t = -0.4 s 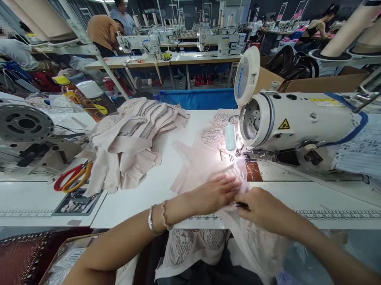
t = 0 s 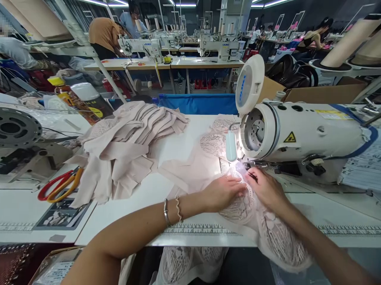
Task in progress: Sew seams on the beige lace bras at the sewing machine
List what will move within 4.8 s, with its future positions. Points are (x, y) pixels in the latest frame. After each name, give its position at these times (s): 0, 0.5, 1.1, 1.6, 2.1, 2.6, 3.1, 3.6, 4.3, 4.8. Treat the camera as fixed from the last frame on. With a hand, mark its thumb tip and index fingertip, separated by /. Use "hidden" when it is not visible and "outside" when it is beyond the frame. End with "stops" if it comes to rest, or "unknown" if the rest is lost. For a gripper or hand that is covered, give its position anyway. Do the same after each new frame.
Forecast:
beige lace bra: (253, 204) (248, 211) (249, 210) (248, 210) (246, 207) (243, 198) (242, 198) (242, 195) stops
small black thread snips: (252, 176) (246, 183) (242, 185) (242, 183) (247, 185) (247, 182) (260, 200) (252, 189) (254, 185) (262, 185)
left hand: (243, 195)/(246, 192) (244, 195)/(237, 184) (243, 195)/(240, 175) (243, 193)/(239, 172) (239, 195)/(242, 186) (238, 192)/(235, 181) (241, 195)/(240, 190) (242, 195)/(235, 189) (242, 193)/(238, 177) (243, 192)/(236, 180)
right hand: (250, 174)/(250, 178) (246, 181)/(244, 182) (250, 182)/(238, 173) (251, 179)/(239, 171) (255, 183)/(240, 176) (252, 178)/(242, 176) (257, 191)/(254, 192) (259, 188)/(240, 172) (259, 181)/(239, 173) (256, 184)/(253, 176)

